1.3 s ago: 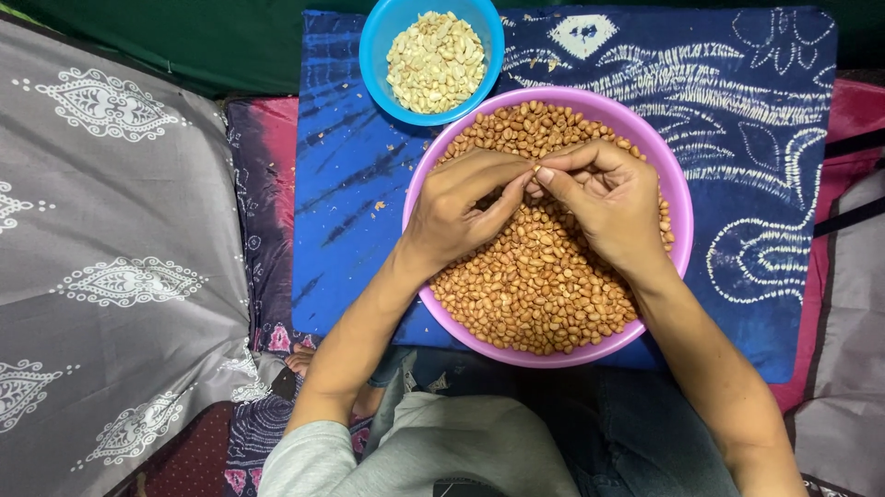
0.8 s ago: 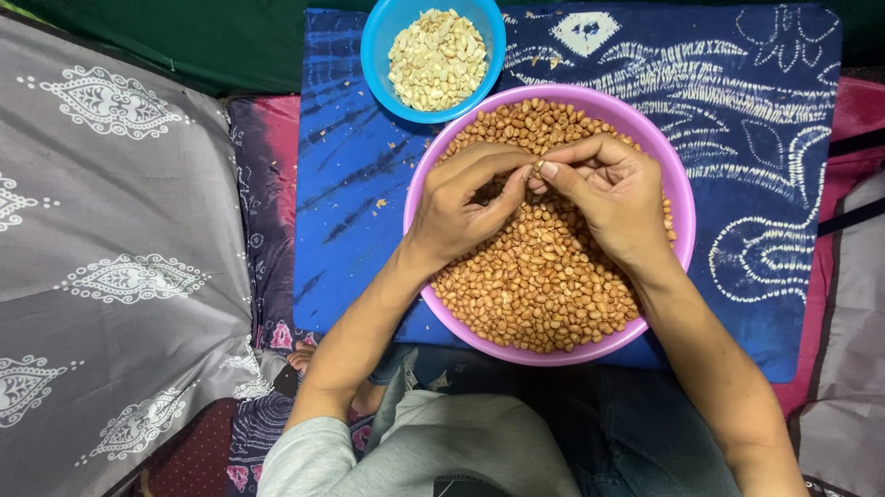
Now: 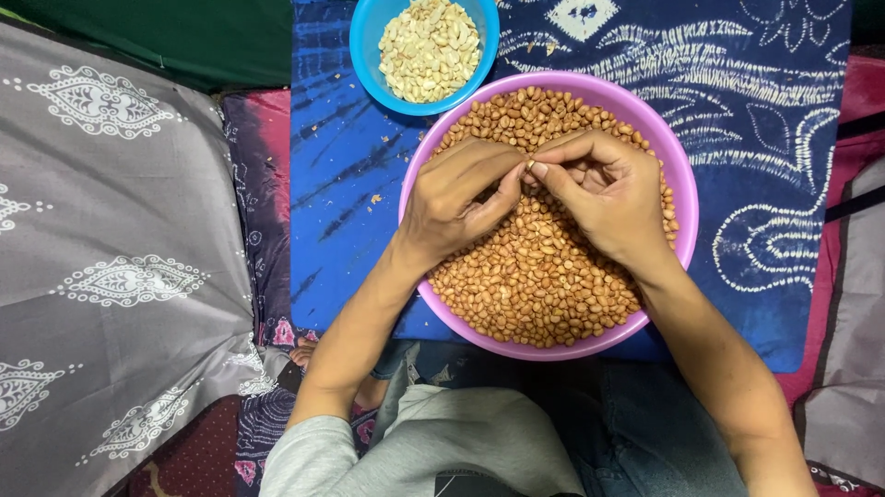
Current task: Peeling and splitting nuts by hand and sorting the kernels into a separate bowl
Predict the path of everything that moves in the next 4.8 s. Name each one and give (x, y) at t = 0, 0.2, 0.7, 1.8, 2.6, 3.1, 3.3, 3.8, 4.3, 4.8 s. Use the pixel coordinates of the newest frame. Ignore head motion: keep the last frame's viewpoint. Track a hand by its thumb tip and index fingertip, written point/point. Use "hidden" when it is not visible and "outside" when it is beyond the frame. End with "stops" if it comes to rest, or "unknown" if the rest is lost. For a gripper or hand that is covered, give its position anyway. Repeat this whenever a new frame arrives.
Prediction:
right hand: (544, 173)/(545, 161) (543, 167)/(545, 162) (549, 157)/(545, 155) (549, 161)/(548, 144) (548, 160)/(552, 145) (542, 167)/(545, 158) (542, 167)/(542, 161) (552, 159)/(561, 136) (556, 156)/(576, 138) (554, 165)/(551, 159)

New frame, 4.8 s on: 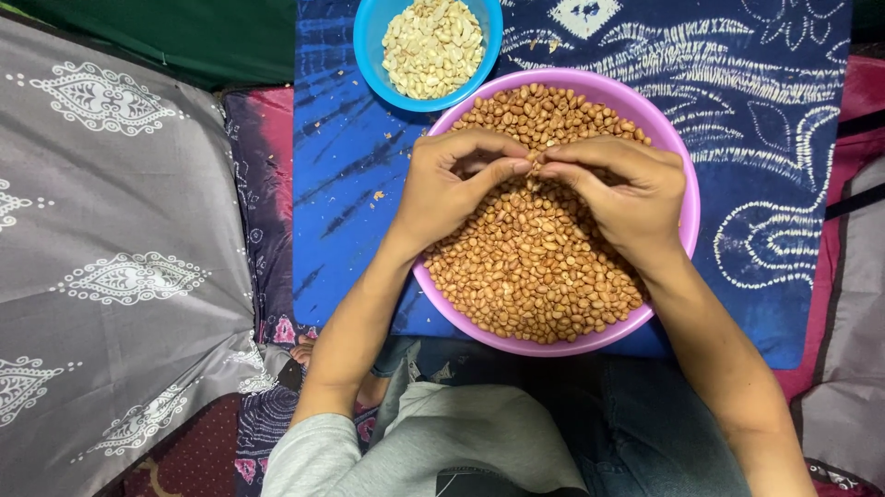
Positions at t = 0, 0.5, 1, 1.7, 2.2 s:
left hand: (524, 165)/(523, 151) (531, 161)/(538, 145) (530, 163)/(544, 147) (533, 170)/(537, 163) (529, 168)/(536, 161)
right hand: (557, 160)/(554, 154) (548, 176)/(572, 138) (552, 169)/(567, 144) (548, 169)/(568, 136) (550, 169)/(575, 131)

